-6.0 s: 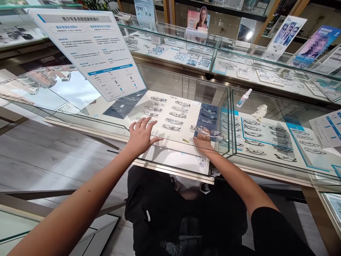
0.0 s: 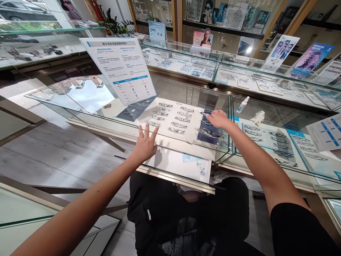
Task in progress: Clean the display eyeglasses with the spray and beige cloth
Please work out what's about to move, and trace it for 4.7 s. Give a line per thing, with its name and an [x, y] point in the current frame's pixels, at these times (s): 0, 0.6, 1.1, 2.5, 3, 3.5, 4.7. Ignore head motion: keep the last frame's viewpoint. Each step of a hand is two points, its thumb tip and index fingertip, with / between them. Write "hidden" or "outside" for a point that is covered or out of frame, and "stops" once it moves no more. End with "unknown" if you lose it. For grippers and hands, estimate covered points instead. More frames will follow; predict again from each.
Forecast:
left hand: [156, 145]/[157, 128] [159, 145]/[157, 127] [160, 140]/[158, 128] [156, 130]/[157, 121] stops
right hand: [206, 114]/[209, 119] [205, 116]/[207, 121] [183, 160]/[181, 163] unknown

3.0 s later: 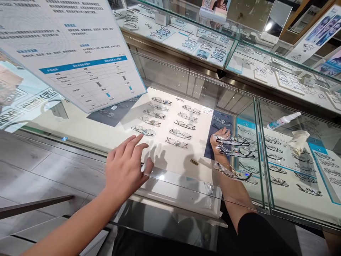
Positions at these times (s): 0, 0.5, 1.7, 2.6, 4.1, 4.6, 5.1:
black-framed eyeglasses: hidden [204, 126] [213, 156] [231, 128] stops
left hand: [149, 158]/[149, 146] [149, 157]/[149, 147] [151, 158]/[152, 144] [150, 158]/[152, 145] [147, 159]/[151, 146] [147, 159]/[155, 143] [148, 159]/[151, 146]

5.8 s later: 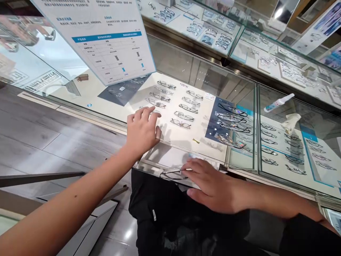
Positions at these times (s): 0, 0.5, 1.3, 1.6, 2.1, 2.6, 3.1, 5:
thin-framed eyeglasses: [175, 175] [232, 100] [232, 103] stops
left hand: [158, 130]/[162, 116] [159, 129]/[161, 116] [159, 128]/[161, 116] [162, 129]/[160, 116] [181, 177]/[182, 146] [186, 160]/[168, 130] [186, 147]/[168, 128] unknown
right hand: [187, 193]/[179, 178] [234, 102]/[230, 107] [261, 133]/[252, 129] [271, 165]/[268, 151] [271, 162]/[267, 150] stops

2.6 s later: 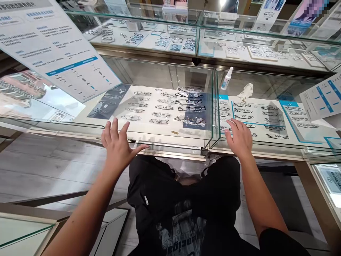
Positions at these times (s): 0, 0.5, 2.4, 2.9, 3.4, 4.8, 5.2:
small white spray bottle: [227, 79] [227, 79] [227, 79] [227, 79] [227, 79] [165, 84] [161, 84]
left hand: [149, 144]/[128, 124] [152, 135]/[131, 123] unknown

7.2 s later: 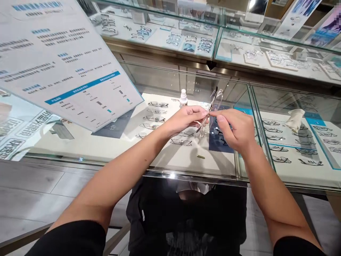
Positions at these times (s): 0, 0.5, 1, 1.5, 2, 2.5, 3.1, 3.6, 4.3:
gold-trimmed eyeglasses: [210, 112] [210, 108] [217, 111] [231, 110] [215, 110] [268, 90] [253, 92] [222, 105] [210, 113]
small white spray bottle: [183, 100] [183, 100] [183, 100] [183, 100] [183, 100] [183, 100] [184, 100] [171, 100] [193, 115]
left hand: [211, 112]/[206, 121] [211, 113]/[205, 117] [209, 113]/[203, 117] [194, 94]/[188, 108] [207, 108]/[204, 113] [202, 99]/[202, 103] [192, 106]/[189, 102] [173, 76]/[177, 108] [202, 103]/[192, 127]
right hand: [219, 117]/[207, 119] [213, 111]/[213, 115] [220, 113]/[221, 116] [235, 113]/[237, 118] [224, 115]/[224, 120] [268, 91]/[256, 96] [252, 101]/[251, 104] [223, 113]/[225, 115] [211, 122]/[213, 126]

